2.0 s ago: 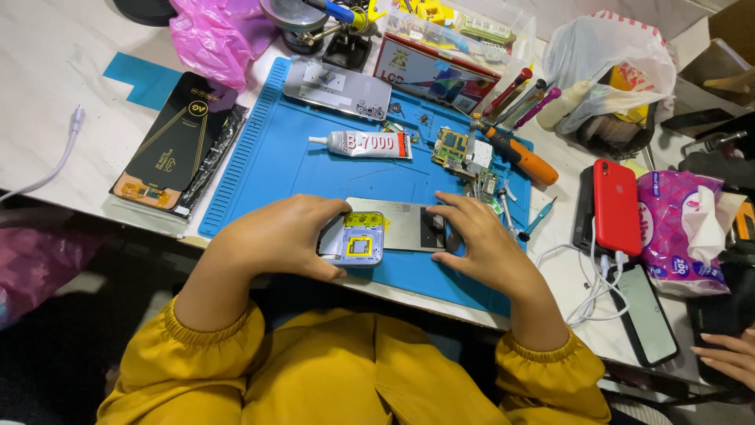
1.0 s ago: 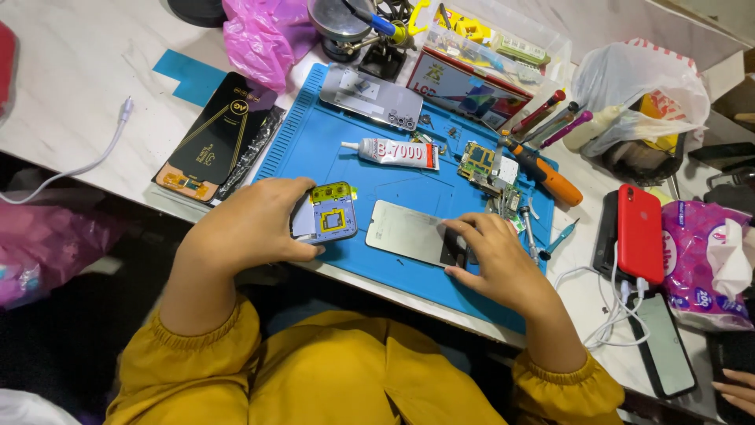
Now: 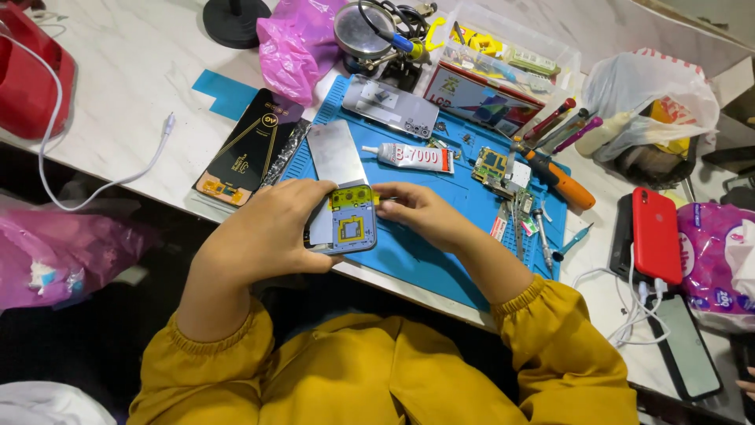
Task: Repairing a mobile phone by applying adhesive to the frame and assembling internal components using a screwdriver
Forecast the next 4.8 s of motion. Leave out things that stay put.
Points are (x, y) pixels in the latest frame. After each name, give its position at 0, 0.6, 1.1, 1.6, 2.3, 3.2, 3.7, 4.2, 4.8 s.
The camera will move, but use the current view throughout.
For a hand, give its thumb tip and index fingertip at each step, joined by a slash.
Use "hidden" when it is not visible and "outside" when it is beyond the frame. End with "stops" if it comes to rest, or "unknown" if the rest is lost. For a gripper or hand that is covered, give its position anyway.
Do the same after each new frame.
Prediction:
lavender phone frame: (342, 221) (397, 210) (474, 213) (467, 228) (473, 228) (571, 262) (472, 248) (438, 234) (426, 225)
black AG screen protector: (250, 148) (250, 148) (250, 148) (250, 148) (258, 118) (463, 221) (251, 140) (250, 150) (237, 160)
black printed packaging sleeve: (287, 153) (287, 153) (287, 153) (284, 151) (280, 149) (448, 255) (434, 205) stops
left hand: (332, 261)/(336, 186) (396, 247)/(397, 194) (476, 250)/(453, 201) (344, 166)/(326, 131) (281, 157)/(235, 110) (430, 239)/(466, 198) (255, 178)/(226, 127) (275, 179)/(229, 135) (383, 228)/(381, 214)
right hand: (380, 208)/(369, 189) (422, 292)/(403, 270) (444, 260)/(458, 240) (480, 245)/(486, 220) (488, 245)/(492, 219) (589, 281)/(595, 249) (495, 231)/(477, 213) (447, 209)/(437, 198) (429, 253)/(430, 199)

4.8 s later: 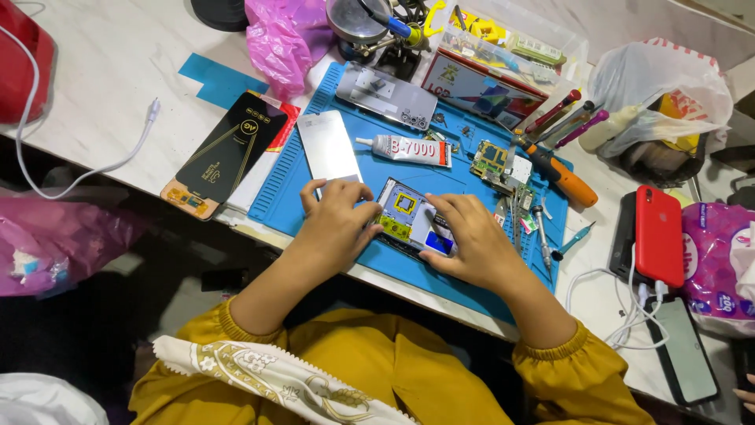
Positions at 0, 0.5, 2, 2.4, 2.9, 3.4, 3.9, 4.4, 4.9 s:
lavender phone frame: (422, 223) (420, 222) (426, 230) (436, 236) (433, 232) (425, 232) stops
left hand: (377, 226)/(375, 212) (379, 217)/(372, 219) (391, 255)/(405, 192) (409, 259)/(411, 218) (409, 236)/(412, 213) (403, 247)/(420, 238) (435, 399)/(435, 391) (400, 98)/(406, 95) (374, 90)/(379, 93)
right hand: (424, 253)/(427, 197) (428, 257)/(429, 198) (448, 269)/(450, 198) (482, 242)/(479, 207) (462, 265)/(472, 252) (538, 247)/(543, 233) (536, 248)/(538, 232) stops

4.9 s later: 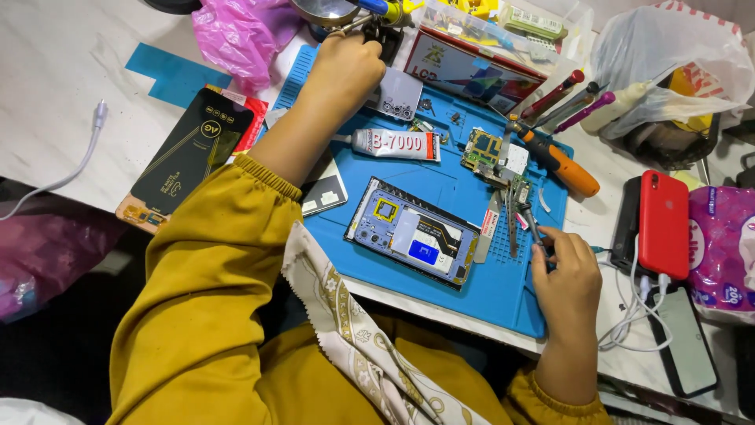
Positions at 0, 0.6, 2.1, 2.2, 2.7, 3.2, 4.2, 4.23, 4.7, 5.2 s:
silver precision screwdriver: (533, 229) (588, 249) (536, 194) (534, 195) (513, 177) (419, 221) (396, 227) (392, 225) (396, 236) (405, 253)
left hand: (358, 72)/(364, 75) (456, 112)/(451, 116) (471, 181)/(460, 181) (470, 182)/(458, 182) (461, 184)/(459, 173) (400, 209)/(426, 159) (385, 220)/(432, 151) (390, 215)/(432, 148) (361, 103)/(376, 95) (347, 68)/(348, 67)
right hand: (538, 248)/(541, 229) (575, 238)/(580, 237) (499, 200)/(590, 199) (495, 202)/(583, 199) (482, 189)/(563, 169) (413, 244)/(452, 205) (397, 247)/(399, 231) (398, 248)/(398, 234) (420, 253)/(415, 247) (393, 265)/(420, 260)

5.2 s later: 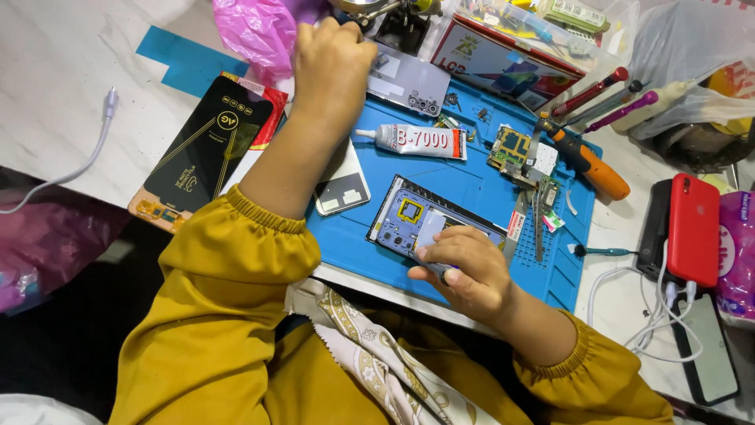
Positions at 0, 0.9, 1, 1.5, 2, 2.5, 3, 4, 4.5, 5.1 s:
silver precision screwdriver: (436, 269) (430, 261) (431, 259) (433, 250) (429, 249) (429, 237) (441, 229) (400, 251) (444, 95) (533, 70)
left hand: (364, 60)/(365, 59) (365, 68)/(374, 72) (362, 69)/(374, 71) (393, 75)/(390, 74) (416, 78)/(412, 81) (416, 85)/(425, 86) (414, 84)/(418, 83) (418, 83)/(418, 77) (399, 68)/(403, 64) (435, 90)/(442, 70)
right hand: (413, 274)/(449, 274) (437, 268)/(447, 265) (430, 263)/(449, 265) (419, 261)/(450, 257) (415, 270)/(448, 251) (436, 247)/(448, 227) (432, 244)/(466, 217) (405, 251)/(408, 254) (435, 126)/(442, 125) (510, 87)/(528, 30)

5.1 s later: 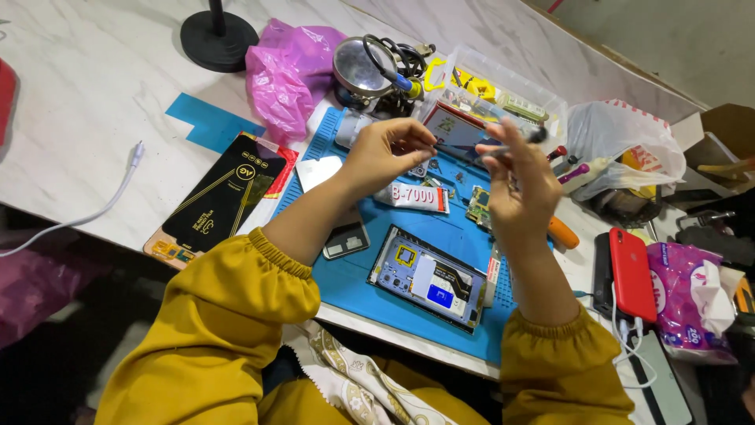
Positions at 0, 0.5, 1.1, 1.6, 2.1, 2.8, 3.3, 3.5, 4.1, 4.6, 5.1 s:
silver precision screwdriver: (510, 145) (534, 185) (527, 187) (527, 186) (522, 187) (528, 182) (502, 207) (488, 216) (458, 225) (446, 228) (443, 239)
left hand: (431, 156)/(438, 141) (457, 194)/(465, 170) (459, 197)/(467, 175) (458, 198)/(466, 175) (456, 197)/(466, 175) (418, 157)/(425, 147) (387, 155)/(390, 165) (382, 149)/(388, 156) (401, 151)/(410, 145) (390, 135)/(396, 131) (349, 130)/(362, 123)
right hand: (493, 156)/(507, 119) (504, 191)/(590, 184) (495, 191)/(581, 187) (495, 191)/(583, 182) (491, 193)/(574, 181) (497, 190)/(573, 170) (480, 215)/(533, 189) (467, 224)/(517, 196) (441, 241)/(472, 211) (434, 244)/(457, 216) (435, 249)/(452, 230)

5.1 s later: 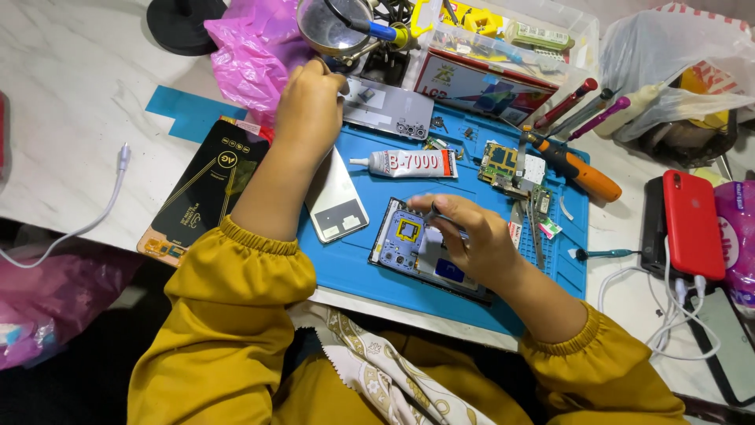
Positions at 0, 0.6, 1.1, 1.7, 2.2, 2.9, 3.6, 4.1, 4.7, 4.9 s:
silver precision screwdriver: (434, 214) (441, 216) (446, 210) (440, 209) (439, 207) (440, 207) (506, 213) (506, 204) stops
left hand: (332, 99)/(345, 88) (354, 101)/(356, 101) (337, 99)/(351, 87) (380, 108)/(379, 106) (405, 132)/(417, 131) (424, 169)/(432, 163) (448, 181)/(454, 177) stops
right hand: (430, 224)/(439, 204) (427, 226)/(449, 213) (432, 224)/(460, 205) (437, 225)/(449, 200) (429, 218)/(444, 194) (432, 217)/(448, 183) (474, 210)/(561, 230) (472, 206)/(559, 214) (477, 204)/(562, 208) (477, 204)/(563, 207)

